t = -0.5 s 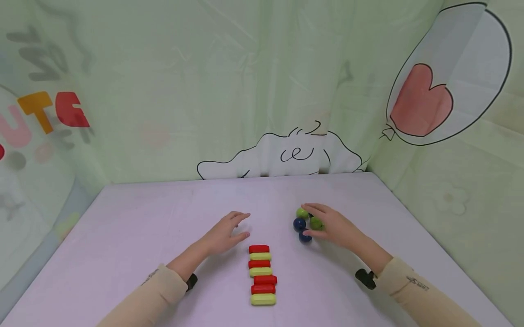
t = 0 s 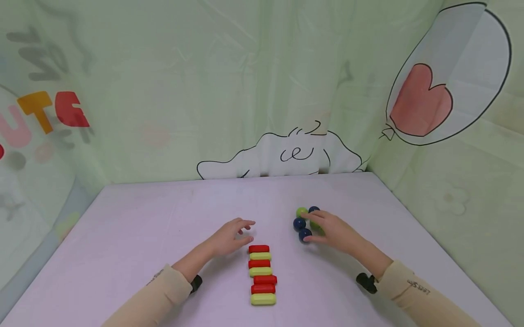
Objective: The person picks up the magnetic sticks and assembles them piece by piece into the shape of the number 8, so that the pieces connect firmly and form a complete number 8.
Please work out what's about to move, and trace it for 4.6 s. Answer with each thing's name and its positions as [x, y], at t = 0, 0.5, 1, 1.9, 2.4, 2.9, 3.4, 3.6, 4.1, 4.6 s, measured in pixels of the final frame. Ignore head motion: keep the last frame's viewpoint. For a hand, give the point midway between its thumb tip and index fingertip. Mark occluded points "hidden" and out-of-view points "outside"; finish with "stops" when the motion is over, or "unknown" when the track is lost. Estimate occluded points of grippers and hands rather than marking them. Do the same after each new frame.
red magnetic stick: [259, 249] [259, 249] [259, 249] [256, 245] [255, 238] [252, 228] [250, 224] stops
dark blue magnetic ball: [305, 235] [305, 235] [305, 235] [298, 238] [291, 237] [285, 234] [276, 227] [273, 225] [265, 223] [265, 222]
left hand: [266, 231] [267, 241] [267, 246] [265, 243] [263, 236] [261, 229] [259, 224] stops
right hand: [314, 228] [316, 237] [318, 236] [310, 239] [303, 237] [295, 234] [287, 227] [284, 224] [276, 222] [276, 221]

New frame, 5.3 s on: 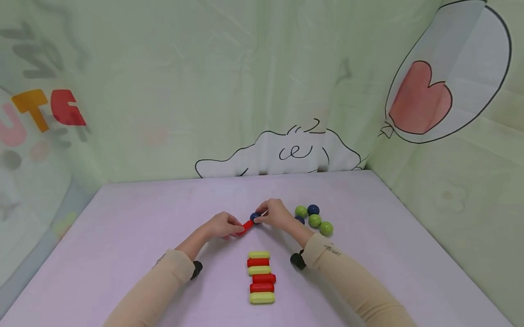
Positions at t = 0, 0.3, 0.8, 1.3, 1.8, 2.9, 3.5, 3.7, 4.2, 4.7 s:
dark blue magnetic ball: [255, 218] [249, 217] [244, 218] stops
dark blue magnetic ball: [300, 221] [300, 221] [300, 221] [300, 221] [300, 221] [300, 221] [298, 222] [297, 224] [294, 228] [285, 230]
right hand: [267, 217] [262, 215] [257, 215] [257, 215] [266, 214] [304, 214] [307, 217] [306, 219] [304, 224] [297, 227]

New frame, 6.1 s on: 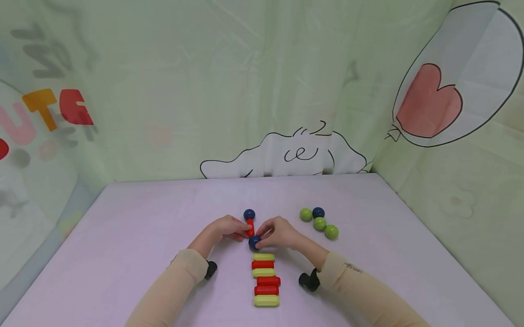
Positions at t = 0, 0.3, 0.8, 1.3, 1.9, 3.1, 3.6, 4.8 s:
yellow magnetic stick: [264, 257] [264, 257] [264, 257] [264, 257] [264, 257] [273, 243] [272, 233] [267, 215]
right hand: [268, 240] [266, 240] [270, 245] [276, 254] [277, 255] [285, 242] [284, 232] [279, 214]

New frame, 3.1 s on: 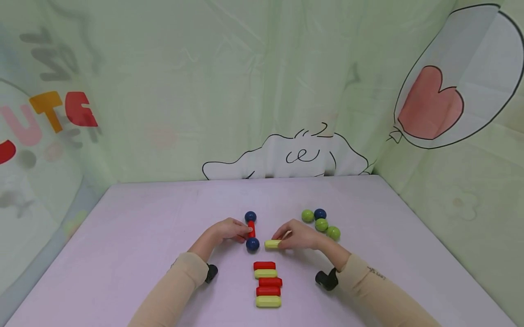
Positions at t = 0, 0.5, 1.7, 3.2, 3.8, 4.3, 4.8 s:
yellow magnetic stick: [275, 244] [274, 234] [269, 216] [265, 216] stops
right hand: [287, 243] [286, 233] [281, 215] [279, 214] [284, 211] [304, 211] [329, 217]

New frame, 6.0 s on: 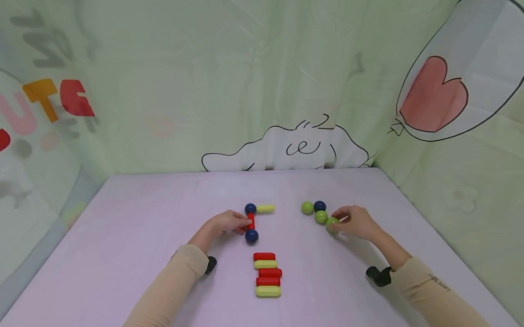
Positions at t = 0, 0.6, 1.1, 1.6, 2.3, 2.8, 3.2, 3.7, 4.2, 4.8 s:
green magnetic ball: [332, 224] [320, 218] [299, 213] [286, 210] [280, 208] stops
right hand: [342, 223] [330, 217] [312, 212] [299, 209] [291, 207] [290, 206] [291, 206] [296, 208] [292, 220] [281, 243]

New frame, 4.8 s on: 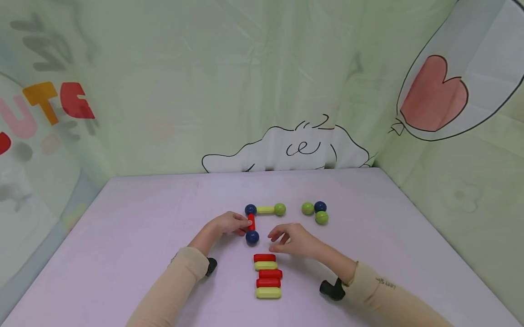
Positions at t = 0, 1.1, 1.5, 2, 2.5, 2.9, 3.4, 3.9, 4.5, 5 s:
red magnetic stick: [264, 258] [265, 258] [269, 251] [271, 241] [269, 238] stops
right hand: [281, 244] [276, 257] [280, 251] [282, 240] [280, 237] [280, 236] [279, 236] [283, 234] [300, 220] [323, 211]

